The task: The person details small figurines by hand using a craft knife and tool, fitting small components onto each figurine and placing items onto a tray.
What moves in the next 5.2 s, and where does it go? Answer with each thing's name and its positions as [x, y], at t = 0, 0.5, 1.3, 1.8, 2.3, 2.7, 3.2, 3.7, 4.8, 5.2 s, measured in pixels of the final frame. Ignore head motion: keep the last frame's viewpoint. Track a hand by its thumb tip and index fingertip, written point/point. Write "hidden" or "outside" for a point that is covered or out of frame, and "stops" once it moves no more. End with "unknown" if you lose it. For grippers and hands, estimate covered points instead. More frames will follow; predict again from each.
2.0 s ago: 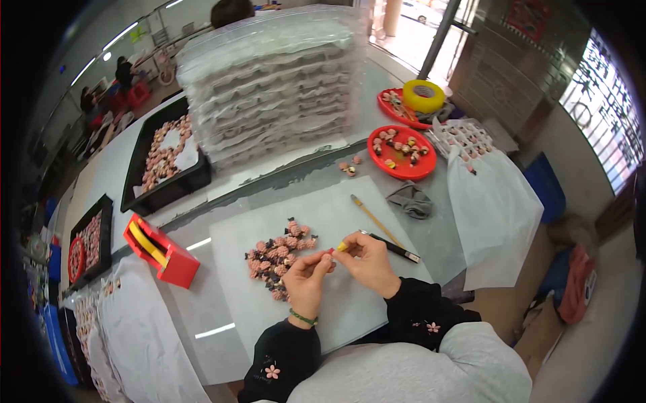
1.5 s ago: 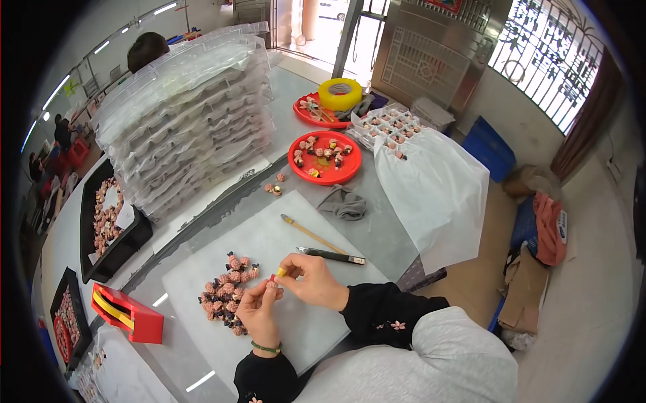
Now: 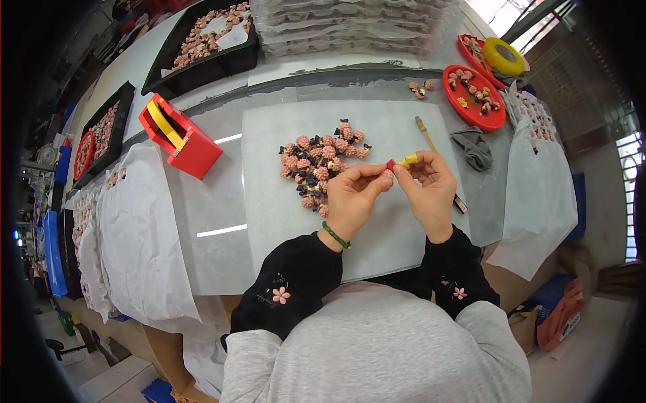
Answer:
small red sanding block: [392, 165] [384, 166] [392, 166] [387, 168] [388, 167] [403, 168] [399, 179] [401, 186] [400, 192] [400, 192]
black craft knife: [457, 200] [457, 200] [457, 200] [457, 200] [457, 200] [457, 200] [457, 200] [457, 200] [434, 178] [431, 177]
right hand: [399, 168]/[409, 157] [389, 172]/[396, 166] [395, 172]/[403, 167] [394, 172]/[402, 168] [395, 170]/[404, 168] [411, 169]/[419, 169] [405, 181]/[413, 179] [407, 186]/[415, 185] [431, 174]/[431, 162] [428, 172]/[428, 160]

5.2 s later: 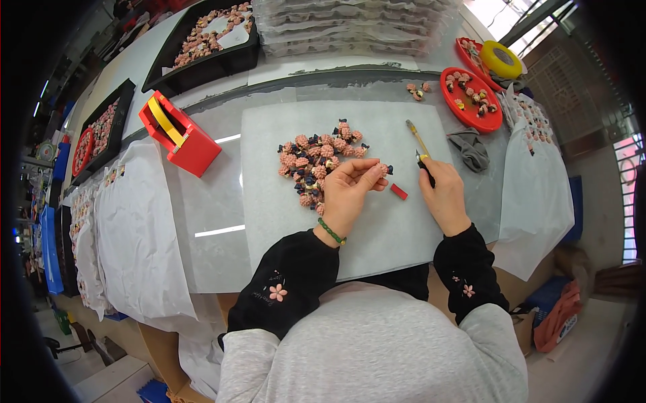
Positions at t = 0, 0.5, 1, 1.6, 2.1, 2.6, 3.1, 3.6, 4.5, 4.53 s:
black craft knife: [429, 176] [423, 162] [435, 180] [411, 165] [411, 165] [411, 165] [411, 165] [411, 165] [409, 177] [409, 177]
wooden-handled brush: [422, 144] [422, 144] [422, 144] [451, 154] [429, 197] [422, 217] [441, 167] [419, 145] stops
right hand: [426, 172]/[426, 160] [415, 180]/[416, 168] [425, 175]/[429, 164] [459, 143]/[454, 124] [411, 173]/[411, 169] [406, 194]/[408, 190] [445, 150]/[439, 141] [437, 162]/[435, 148] [411, 167]/[409, 156] [409, 168]/[409, 157]

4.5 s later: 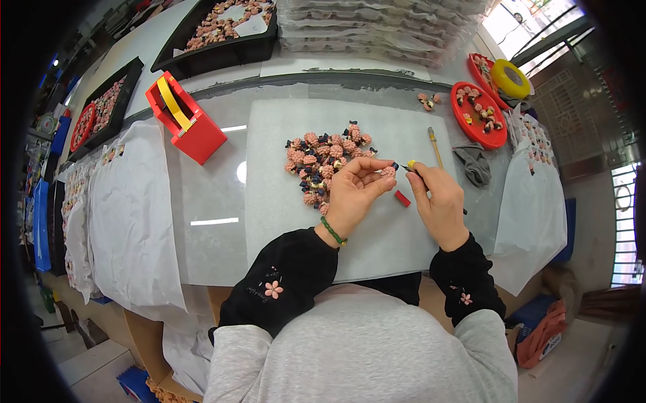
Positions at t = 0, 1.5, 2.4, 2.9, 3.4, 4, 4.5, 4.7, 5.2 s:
right hand: [416, 176]/[417, 165] [403, 181]/[409, 169] [407, 177]/[414, 168] [406, 173]/[406, 163] [423, 173]/[432, 156] [410, 168]/[415, 152] [401, 175]/[402, 158] stops

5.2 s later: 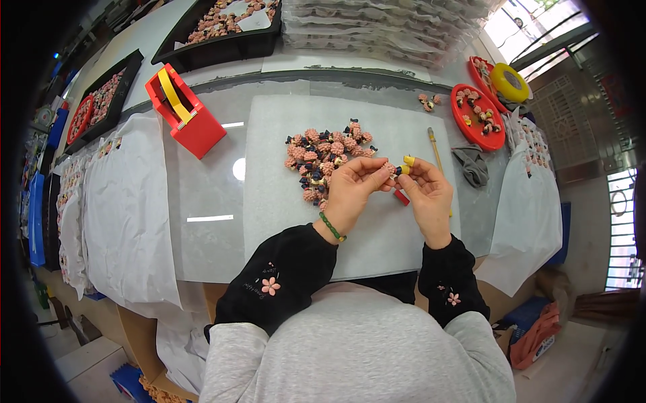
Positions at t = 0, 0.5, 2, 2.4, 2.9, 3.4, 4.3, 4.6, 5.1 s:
small red sanding block: [402, 197] [402, 197] [399, 194] [409, 166] [400, 172] [402, 182] [402, 194] stops
right hand: [402, 178]/[407, 159] [403, 178]/[408, 159] [402, 198]/[405, 187] [413, 175]/[417, 161] [405, 178]/[408, 171] [407, 187]/[411, 178] [429, 178]/[436, 162] [412, 171]/[414, 156] [404, 176]/[406, 161]

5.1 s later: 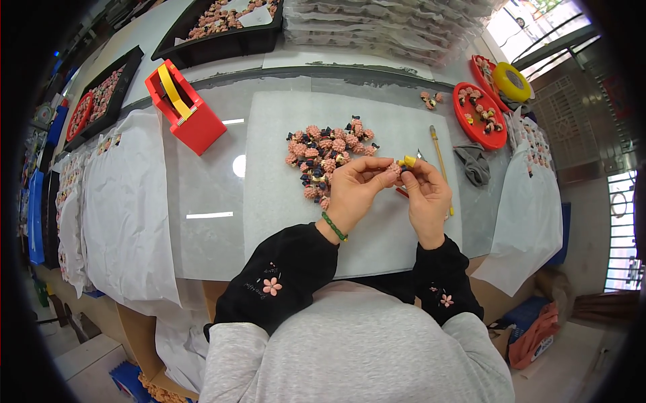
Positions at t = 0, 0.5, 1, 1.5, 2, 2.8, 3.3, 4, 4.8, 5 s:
pink-haired figurine: [398, 169] [399, 169] [394, 171] [481, 179] [529, 162] hidden hidden hidden hidden hidden
pile of pink-haired figurines: [325, 151] [325, 151] [325, 151] [325, 151] [325, 151] [325, 151] [325, 151] [325, 151] [325, 151] [341, 152]
left hand: [393, 174]/[393, 160] [392, 172]/[393, 161] [387, 178]/[386, 163] [388, 196]/[389, 179] [387, 195]/[390, 183] [407, 193]/[405, 185] [407, 204]/[406, 199] [404, 203]/[404, 197] [381, 197]/[384, 180] [360, 204]/[331, 154]
right hand: [406, 174]/[408, 160] [406, 177]/[410, 159] [401, 185]/[402, 166] [479, 183]/[486, 173] [527, 162]/[531, 162] [525, 164]/[526, 164] [472, 167]/[480, 149] [431, 190]/[433, 173] [375, 159]/[380, 135] [368, 138]/[375, 121]

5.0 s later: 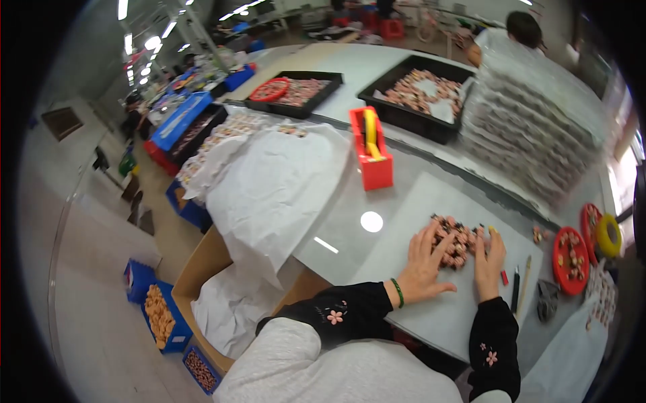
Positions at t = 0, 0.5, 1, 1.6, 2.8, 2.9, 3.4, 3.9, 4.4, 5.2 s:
pink-haired figurine: hidden hidden hidden [438, 268] [484, 258] [484, 256] [479, 260] stops
left hand: [451, 285]/[453, 236] [454, 269]/[448, 224] [439, 274]/[432, 230] [438, 276]/[441, 263] [480, 257]/[486, 248] [480, 257]/[486, 249] [476, 257]/[481, 253] [476, 263]/[484, 249] [476, 264]/[482, 242] [472, 268]/[482, 254]
right hand: [479, 241]/[490, 230] [469, 231]/[477, 221] [474, 233]/[481, 224] [486, 233]/[495, 222] [497, 264]/[500, 253] [497, 264]/[499, 254] [477, 273]/[488, 258] [479, 272]/[500, 255] [479, 273]/[501, 255] [507, 270]/[513, 259]

